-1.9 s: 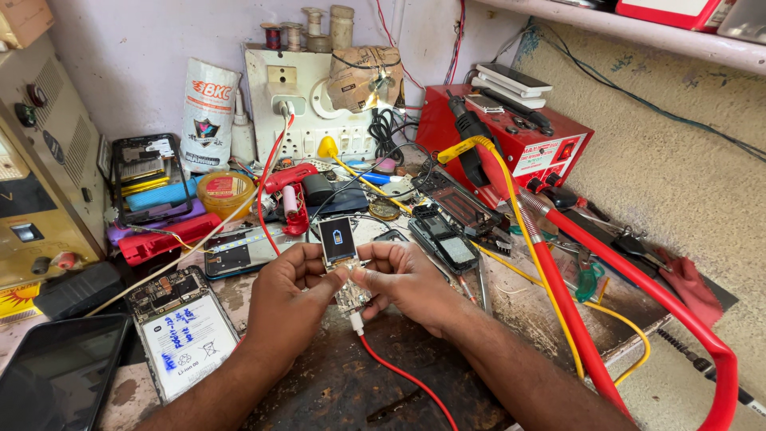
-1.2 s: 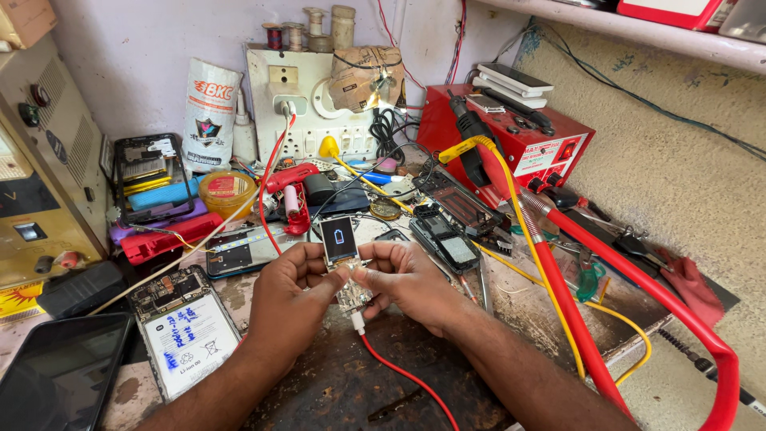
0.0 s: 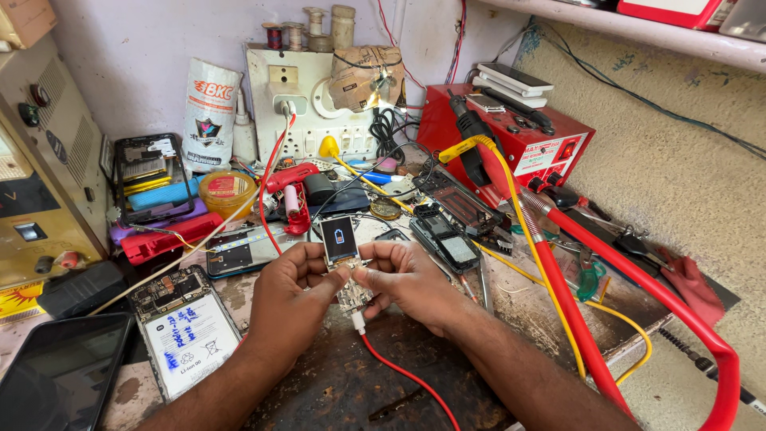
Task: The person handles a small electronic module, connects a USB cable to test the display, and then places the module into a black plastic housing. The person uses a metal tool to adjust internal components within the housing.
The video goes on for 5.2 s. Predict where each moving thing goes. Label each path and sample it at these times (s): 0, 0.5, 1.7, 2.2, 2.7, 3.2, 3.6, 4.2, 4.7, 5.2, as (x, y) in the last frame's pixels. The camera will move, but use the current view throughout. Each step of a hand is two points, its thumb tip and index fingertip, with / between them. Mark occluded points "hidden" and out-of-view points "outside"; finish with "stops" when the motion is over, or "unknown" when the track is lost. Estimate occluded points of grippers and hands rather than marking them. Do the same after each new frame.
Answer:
small phone circuit board with display: (346, 263) (346, 263) (340, 257) (339, 260) (339, 263) (278, 230) (279, 226) (292, 227) (296, 234) (294, 236)
red USB cable: (412, 377) (412, 377) (416, 372) (427, 370) (443, 372) (432, 352) (442, 357) (455, 354) (437, 347) (436, 352)
flat black phone battery: hidden hidden hidden hidden (367, 265) (366, 264) (337, 316) (324, 302) stops
left hand: (344, 271)/(343, 257) (345, 271)/(342, 258) (341, 267)/(342, 250) (343, 265)/(351, 252) (345, 262)/(355, 256) (281, 221)/(293, 215) (274, 214)/(291, 201) (299, 231)/(305, 208) (302, 236)/(307, 216) (303, 240)/(307, 216)
right hand: (355, 272)/(343, 262) (355, 272)/(343, 263) (362, 259)/(349, 252) (357, 273)/(346, 257) (361, 275)/(357, 252) (355, 281)/(365, 261) (351, 313)/(349, 286) (356, 256)/(347, 254) (355, 256)/(349, 258) (356, 260)/(352, 264)

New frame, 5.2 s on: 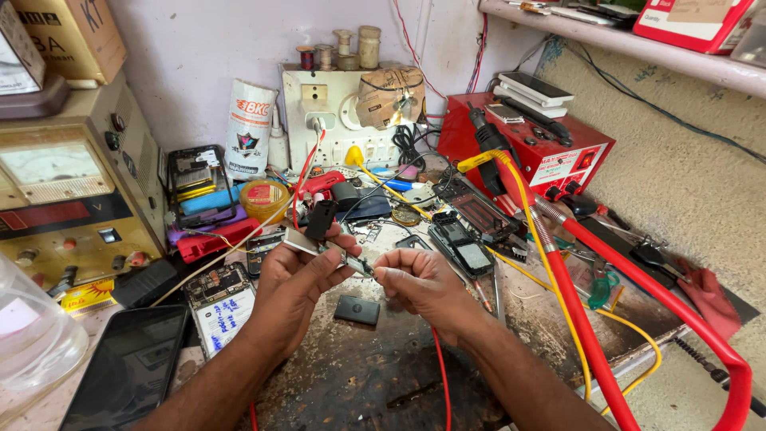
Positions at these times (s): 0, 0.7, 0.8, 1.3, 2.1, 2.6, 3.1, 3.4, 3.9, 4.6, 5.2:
small phone circuit board with display: (326, 250) (325, 250) (327, 250) (307, 240) (348, 273) (357, 278) (392, 308) (395, 310) (367, 287) (383, 302) (417, 323)
red USB cable: (440, 359) (441, 359) (440, 360) (406, 378) stops
black plastic phone front housing: (462, 245) (462, 245) (462, 245) (462, 245) (442, 329) (398, 357) stops
left hand: (333, 254)/(337, 232) (332, 254)/(337, 231) (332, 251)/(335, 229) (311, 240)/(314, 216) (357, 269)/(360, 260) (368, 282)/(368, 264) (409, 336)/(397, 260) (410, 342)/(393, 257) (382, 297)/(379, 265) (391, 319)/(401, 280) (360, 294)/(362, 272)
right hand: (379, 272)/(376, 275) (381, 271)/(376, 271) (383, 268)/(378, 272) (370, 297)/(363, 280) (451, 351)/(462, 301) (425, 340)/(431, 296) (400, 335)/(400, 303) (400, 335)/(402, 308) (445, 280)/(459, 255) (393, 343)/(400, 313) (415, 339)/(427, 322)

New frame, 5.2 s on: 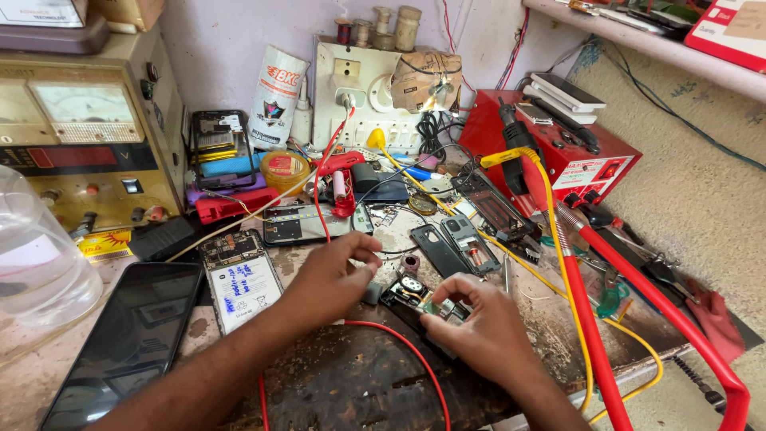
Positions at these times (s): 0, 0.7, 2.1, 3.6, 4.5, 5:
small phone circuit board with display: (429, 303) (421, 310) (419, 280) (413, 284) stops
black plastic phone front housing: (423, 318) (419, 318) (419, 289) (424, 292) stops
left hand: (375, 268)/(378, 246) (390, 318)/(400, 255) (408, 273)/(421, 263) (386, 265)/(394, 255) (384, 260)/(401, 263) (386, 260)/(394, 271)
right hand: (426, 319)/(438, 303) (412, 339)/(435, 307) (442, 287)/(448, 264) (418, 315)/(425, 270) (422, 317)/(428, 274) (423, 318)/(430, 276)

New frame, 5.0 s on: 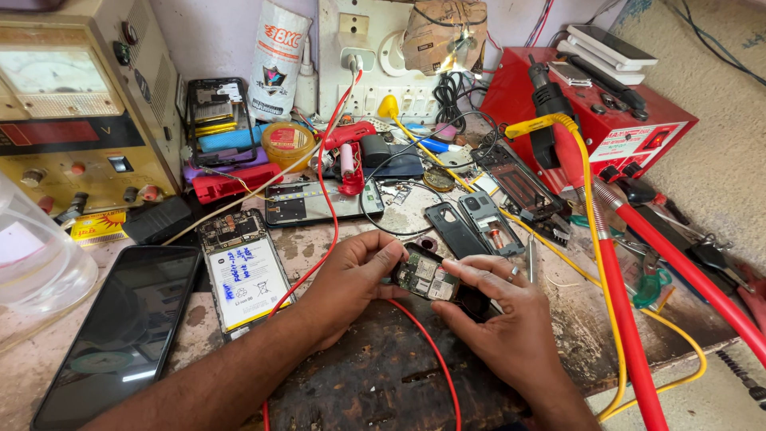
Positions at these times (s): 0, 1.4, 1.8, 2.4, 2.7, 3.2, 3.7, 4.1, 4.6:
small phone circuit board with display: (429, 277) (428, 279) (430, 276) (447, 265) (438, 277) (434, 281) (433, 283) (430, 289) (428, 290)
left hand: (398, 245)/(406, 257) (398, 247)/(404, 261) (395, 248)/(411, 243) (399, 269)/(413, 241) (397, 269)/(413, 242) (398, 273)/(420, 246) (399, 270)/(420, 252) (399, 267)/(414, 258) (394, 273)/(409, 261)
right hand: (438, 309)/(447, 264) (438, 312)/(445, 265) (440, 310)/(449, 263) (447, 296)/(460, 248) (449, 307)/(452, 260) (446, 311)/(447, 263) (443, 313)/(445, 265) (440, 317)/(440, 270) (440, 318)/(439, 271)

